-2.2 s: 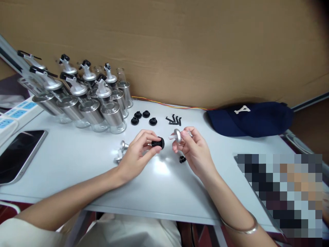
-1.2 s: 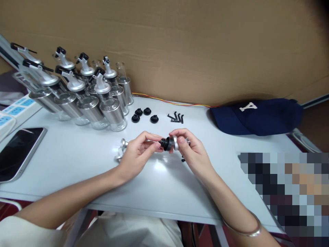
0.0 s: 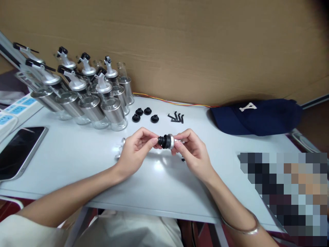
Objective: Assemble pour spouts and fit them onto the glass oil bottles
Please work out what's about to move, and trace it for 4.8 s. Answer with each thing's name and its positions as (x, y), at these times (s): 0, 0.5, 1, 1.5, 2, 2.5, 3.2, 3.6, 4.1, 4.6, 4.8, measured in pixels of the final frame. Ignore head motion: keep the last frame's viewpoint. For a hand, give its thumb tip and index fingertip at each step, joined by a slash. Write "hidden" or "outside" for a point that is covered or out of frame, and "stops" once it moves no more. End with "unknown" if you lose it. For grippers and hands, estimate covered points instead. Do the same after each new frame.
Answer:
black ribbed rubber stopper: (164, 141) (165, 143) (166, 144) (169, 148) (164, 144) (164, 148) (163, 151) (162, 153) (162, 155) (164, 150) (163, 149)
silver pour spout: (174, 141) (174, 143) (174, 144) (174, 145) (166, 140) (166, 142) (164, 145) (162, 147) (162, 150) (164, 145) (164, 143)
left hand: (159, 138)/(156, 141) (161, 139)/(155, 142) (164, 144)/(157, 147) (167, 153)/(173, 140) (165, 147)/(166, 139) (166, 153)/(167, 144) (161, 158)/(162, 148) (160, 162)/(160, 151) (159, 162)/(160, 152) (161, 155)/(165, 145) (162, 154)/(166, 144)
right hand: (175, 141)/(175, 143) (175, 142)/(178, 145) (175, 141)/(177, 145) (176, 139)/(170, 142) (165, 150)/(166, 141) (166, 154)/(166, 143) (167, 159)/(164, 147) (166, 162)/(164, 153) (168, 164)/(166, 155) (162, 158)/(170, 151) (163, 153)/(172, 152)

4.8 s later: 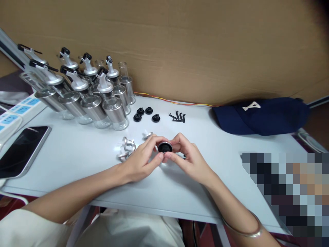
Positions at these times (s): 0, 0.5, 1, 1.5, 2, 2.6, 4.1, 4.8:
black ribbed rubber stopper: (164, 148) (164, 147) (167, 151) (166, 151) (166, 150) (167, 150) (167, 150) (159, 154)
black plastic lever: (177, 121) (177, 121) (177, 121) (177, 121) (177, 121) (177, 121) (183, 122) (170, 138)
left hand: (163, 154)/(167, 144) (167, 155)/(168, 139) (163, 153)/(177, 142) (169, 156)/(165, 130) (168, 156)/(161, 131) (167, 156)/(163, 128) (167, 156)/(171, 140) (167, 147)/(156, 143)
right hand: (164, 153)/(174, 151) (167, 149)/(169, 147) (166, 150)/(172, 144) (170, 149)/(169, 145) (180, 133)/(172, 130) (184, 135)/(175, 125) (185, 126)/(183, 127) (172, 139)/(166, 138)

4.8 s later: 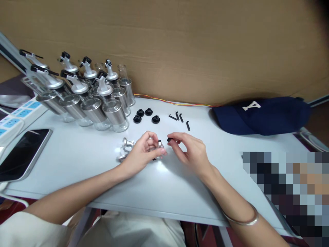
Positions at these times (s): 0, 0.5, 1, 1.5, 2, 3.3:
black ribbed rubber stopper: (159, 156) (154, 158) (155, 162) (155, 162) hidden (160, 158)
silver pour spout: (159, 148) (159, 152) (159, 156) (159, 156) (161, 154) (160, 149)
black plastic lever: (170, 140) (171, 138) (167, 143) (163, 145) (163, 145) (159, 137)
left hand: (167, 149)/(156, 144) (164, 143)/(162, 135) (165, 152)/(164, 151) (165, 150)/(162, 144) (164, 149)/(161, 147) (160, 140)/(153, 139)
right hand: (172, 141)/(166, 140) (174, 138)/(171, 141) (169, 143)/(167, 144) (167, 146)/(164, 149) (168, 147)/(160, 145) (157, 162)/(158, 135)

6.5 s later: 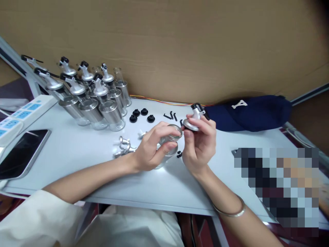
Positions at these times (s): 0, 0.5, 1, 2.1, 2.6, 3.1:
black ribbed rubber stopper: (188, 129) (188, 145) hidden hidden hidden hidden
silver pour spout: (193, 120) (207, 142) (188, 135) (185, 137) (186, 139) (187, 142)
black plastic lever: (198, 108) (234, 132) (199, 123) (190, 131) (191, 134) (194, 131)
glass oil bottle with steel sleeve: (168, 146) (173, 149) (170, 149) (171, 152) (172, 153) (174, 149)
left hand: (176, 147)/(182, 137) (181, 157)/(188, 145) (179, 157)/(178, 133) (180, 160)/(182, 146) (178, 155)/(186, 148) (186, 159)/(190, 139)
right hand: (187, 131)/(189, 121) (178, 161)/(193, 145) (174, 150)/(175, 138) (172, 154)/(171, 142) (181, 158)/(173, 149) (188, 172)/(201, 141)

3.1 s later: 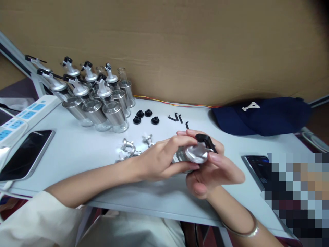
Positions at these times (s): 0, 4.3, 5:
glass oil bottle with steel sleeve: (181, 156) (63, 102) (63, 102)
left hand: (196, 169)/(201, 148) (159, 140)/(171, 118) (147, 146)/(153, 147)
right hand: (200, 186)/(218, 155) (157, 156)/(150, 146) (161, 148)/(158, 147)

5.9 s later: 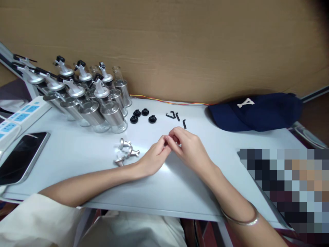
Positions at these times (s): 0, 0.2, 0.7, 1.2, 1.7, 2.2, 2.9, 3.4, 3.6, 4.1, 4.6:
silver pour spout: hidden (162, 143) (166, 146) (166, 145) (167, 146) (163, 146) (166, 143) stops
left hand: (172, 144)/(172, 148) (162, 137)/(164, 145) (163, 136)/(163, 144) (166, 138)/(167, 140) (168, 140)/(169, 136) (163, 136)/(164, 136) (168, 138)/(166, 145) (170, 139)/(167, 145) stops
right hand: (168, 136)/(170, 142) (167, 138)/(163, 140) (169, 136)/(167, 142) (169, 134)/(170, 140) (166, 136)/(166, 140) (166, 136)/(166, 141) (186, 126)/(186, 123) (194, 138)/(190, 135) (196, 139)/(190, 137) (182, 138)/(192, 128) (169, 145)/(174, 129)

